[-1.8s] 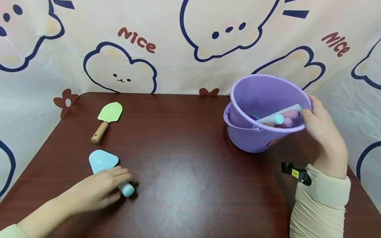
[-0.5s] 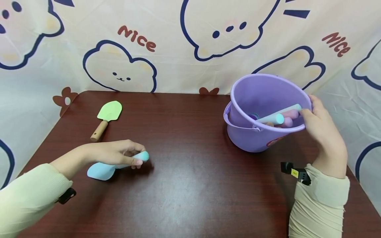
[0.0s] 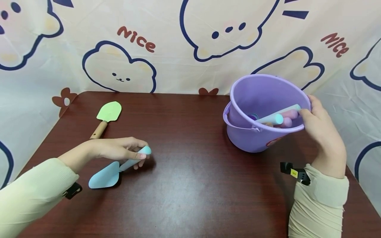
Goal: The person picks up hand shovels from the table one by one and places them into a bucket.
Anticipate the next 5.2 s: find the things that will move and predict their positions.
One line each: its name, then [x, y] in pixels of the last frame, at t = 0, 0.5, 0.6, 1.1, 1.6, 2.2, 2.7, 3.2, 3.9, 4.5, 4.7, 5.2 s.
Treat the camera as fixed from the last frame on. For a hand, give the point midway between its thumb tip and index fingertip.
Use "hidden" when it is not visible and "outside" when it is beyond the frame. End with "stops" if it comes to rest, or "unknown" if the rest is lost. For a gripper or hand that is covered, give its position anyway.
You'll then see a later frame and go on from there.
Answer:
light blue plastic shovel: [120, 169] [123, 170] [123, 170] [128, 165] [137, 153] [149, 137] [156, 128] [167, 115] [181, 96] [193, 75] [199, 69] [218, 58]
left hand: [141, 160] [143, 156] [143, 155] [146, 149] [152, 137] [160, 121] [166, 109] [175, 95] [183, 72] [191, 46] [196, 37] [219, 26]

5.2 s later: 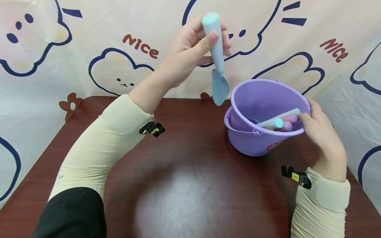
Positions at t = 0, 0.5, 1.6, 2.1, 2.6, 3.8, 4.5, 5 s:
light blue plastic shovel: [218, 63] [248, 67] [256, 100] [259, 111] [262, 113] [259, 118] [257, 121] [257, 121]
left hand: [219, 33] [259, 36] [270, 85] [269, 107] [267, 115] [267, 122] [218, 116] [161, 110]

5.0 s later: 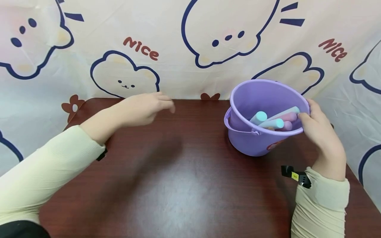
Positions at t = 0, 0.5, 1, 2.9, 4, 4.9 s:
green shovel with wooden handle: [109, 126] [109, 126] [109, 126] [111, 126] [112, 125] [128, 122]
left hand: [161, 111] [129, 116] [111, 126] [101, 128] [112, 131] [124, 128]

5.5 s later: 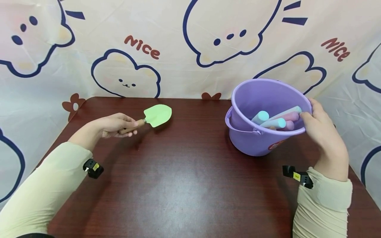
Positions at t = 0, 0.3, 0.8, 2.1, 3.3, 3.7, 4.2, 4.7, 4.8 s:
green shovel with wooden handle: [145, 120] [148, 115] [156, 98] [220, 72] [247, 93] [253, 94] [256, 104] [255, 107] [255, 107]
left hand: [135, 126] [137, 119] [143, 105] [203, 77] [230, 94] [236, 94] [241, 100] [249, 101] [250, 101]

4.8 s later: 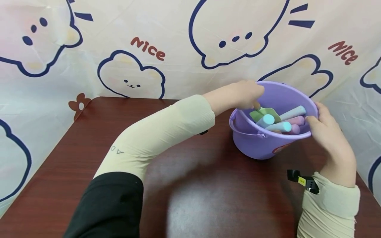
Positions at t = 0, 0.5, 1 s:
green shovel with wooden handle: [260, 110] [267, 115] hidden
left hand: [255, 104] [261, 112] unknown

